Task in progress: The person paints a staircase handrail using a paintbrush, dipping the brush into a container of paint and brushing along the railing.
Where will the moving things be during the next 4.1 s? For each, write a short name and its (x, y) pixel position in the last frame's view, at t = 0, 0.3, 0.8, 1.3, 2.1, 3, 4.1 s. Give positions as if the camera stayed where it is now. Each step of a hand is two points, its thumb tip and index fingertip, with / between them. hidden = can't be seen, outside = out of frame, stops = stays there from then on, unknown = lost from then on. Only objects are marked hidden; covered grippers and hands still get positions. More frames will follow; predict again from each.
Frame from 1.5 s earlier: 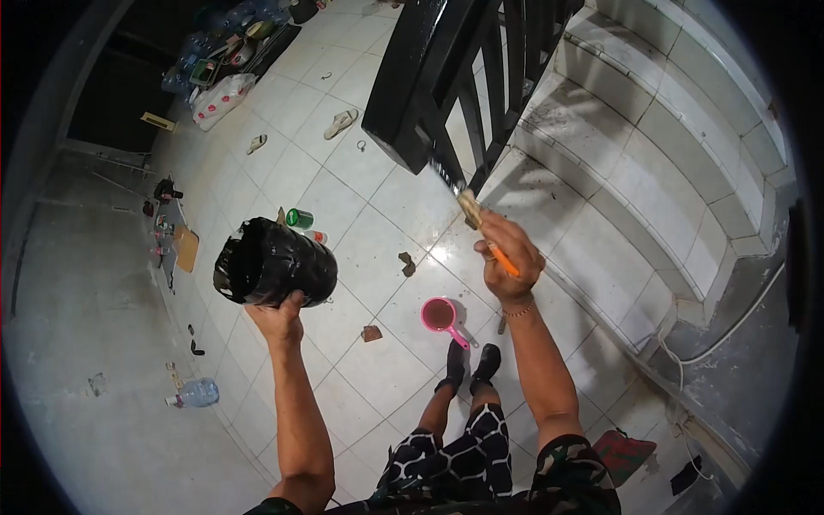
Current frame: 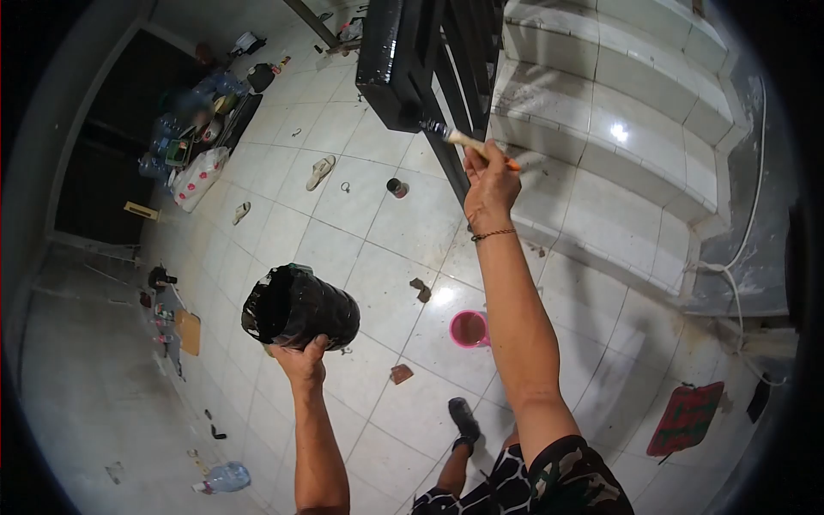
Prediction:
black paint container: (301, 309) (311, 298) (330, 290) (319, 285) (192, 431) (125, 356) (133, 189)
orange-handled paintbrush: (466, 142) (474, 124) (470, 140) (472, 160) outside hidden (78, 179)
left hand: (323, 337)/(287, 300) (335, 324)/(298, 289) (354, 315)/(314, 279) (343, 311)/(304, 276) (223, 474)/(180, 408) (152, 385)/(106, 342) (126, 218)/(140, 167)
right hand: (494, 141)/(493, 147) (503, 136)/(494, 139) (496, 142)/(489, 144) (500, 161)/(496, 162) outside unknown

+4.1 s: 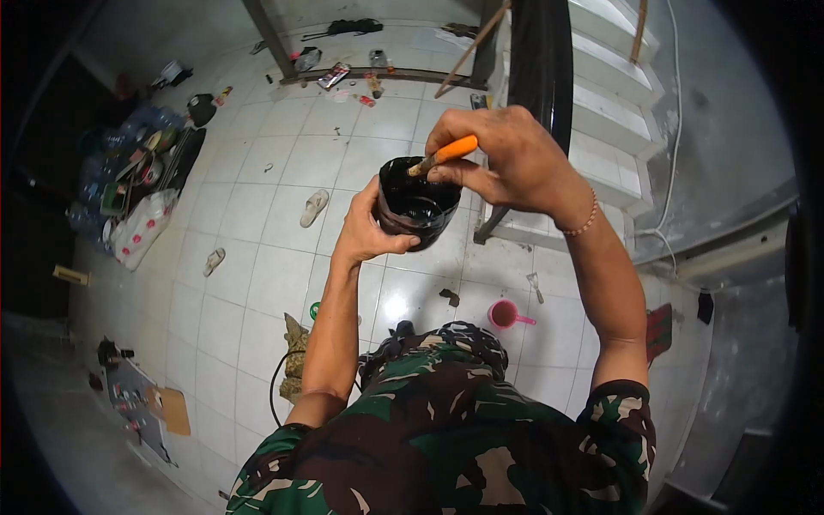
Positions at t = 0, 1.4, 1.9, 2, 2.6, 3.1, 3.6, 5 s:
black paint container: (417, 203) (432, 204) (436, 201) (435, 200) (419, 194) (404, 159) (498, 165) (495, 209)
orange-handled paintbrush: (431, 160) (457, 187) (477, 165) (467, 164) (443, 154) (442, 156) (543, 192) (584, 192)
left hand: (419, 240)/(410, 176) (446, 236)/(421, 185) (445, 232)/(426, 182) (443, 231)/(428, 182) (421, 223)/(420, 172) (416, 185)/(390, 145) (504, 190)/(489, 155) (498, 227)/(487, 198)
right hand: (437, 175)/(442, 151) (444, 192)/(458, 183) (470, 171)/(482, 156) (464, 174)/(474, 157) (443, 173)/(440, 155) (455, 147)/(462, 152) (559, 202)/(559, 202) (584, 201)/(589, 195)

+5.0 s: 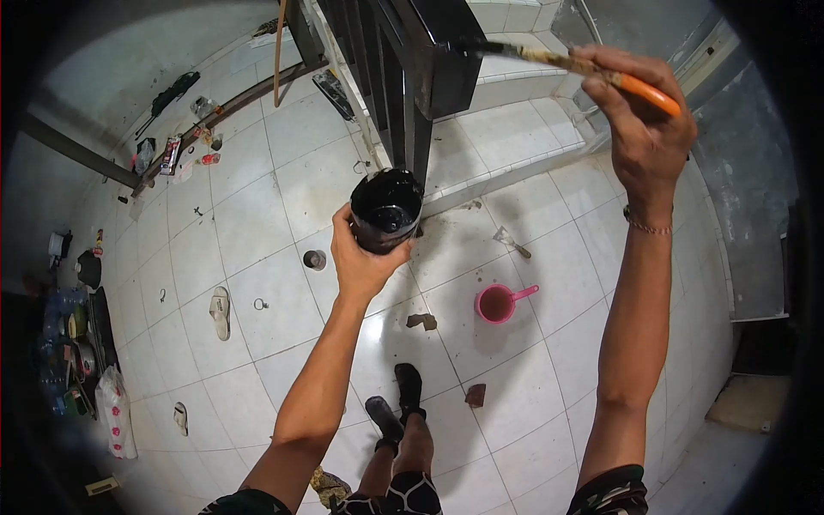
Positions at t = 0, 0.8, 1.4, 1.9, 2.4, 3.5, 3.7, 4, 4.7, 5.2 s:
black paint container: (385, 211) (369, 242) (362, 244) (356, 247) (361, 247) (368, 253) (364, 254) (355, 254) (318, 258) (295, 275)
orange-handled paintbrush: (564, 62) (536, 59) (522, 20) (567, 21) outside (546, 24) (530, 94) (537, 122) (503, 184) (504, 180)
left hand: (410, 241)/(359, 203) (392, 270)/(347, 234) (385, 273)/(339, 237) (379, 276)/(334, 240) (384, 274)/(342, 240) (393, 283)/(348, 246) (391, 282)/(347, 248) (382, 280)/(338, 247) (345, 276)/(301, 251) (320, 294)/(275, 268)
right hand: (578, 84)/(582, 62) (555, 62)/(552, 43) outside (620, 14)/(611, 5) outside (637, 82)/(626, 80) (567, 120)/(552, 117) (562, 153)/(548, 147) (530, 205)/(516, 196) (540, 204)/(535, 195)

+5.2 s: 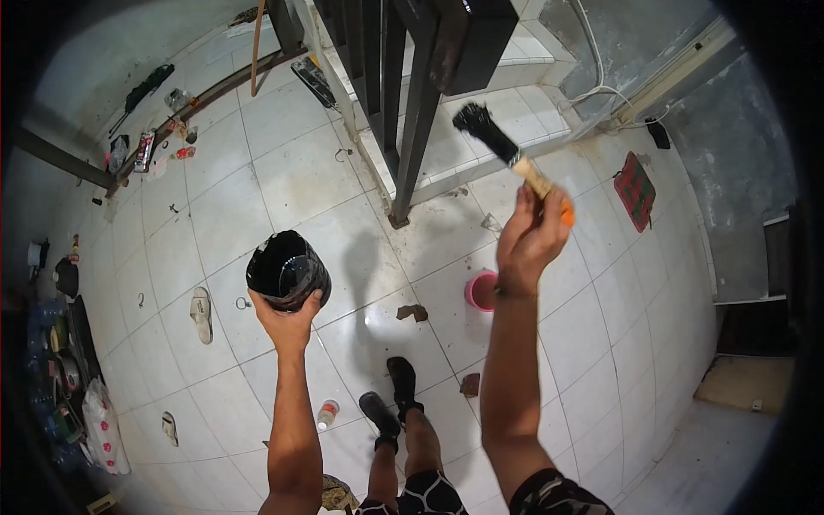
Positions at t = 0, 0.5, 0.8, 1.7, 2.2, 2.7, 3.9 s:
black paint container: (288, 272) (267, 292) (265, 291) (288, 282) (296, 268) (292, 269) (334, 237)
orange-handled paintbrush: (519, 164) (532, 120) (593, 138) (485, 170) (470, 181) (479, 149) (504, 158)
left hand: (318, 291)/(265, 264) (294, 308)/(246, 286) (291, 309)/(243, 284) (314, 301)/(261, 274) (324, 286)/(269, 260) (317, 287)/(268, 261) (348, 251)/(317, 232)
right hand: (557, 189)/(549, 179) (586, 139)/(582, 131) (616, 159)/(607, 152) (513, 188)/(502, 176) (496, 203)/(485, 199) (510, 177)/(499, 171) (508, 175)/(518, 170)

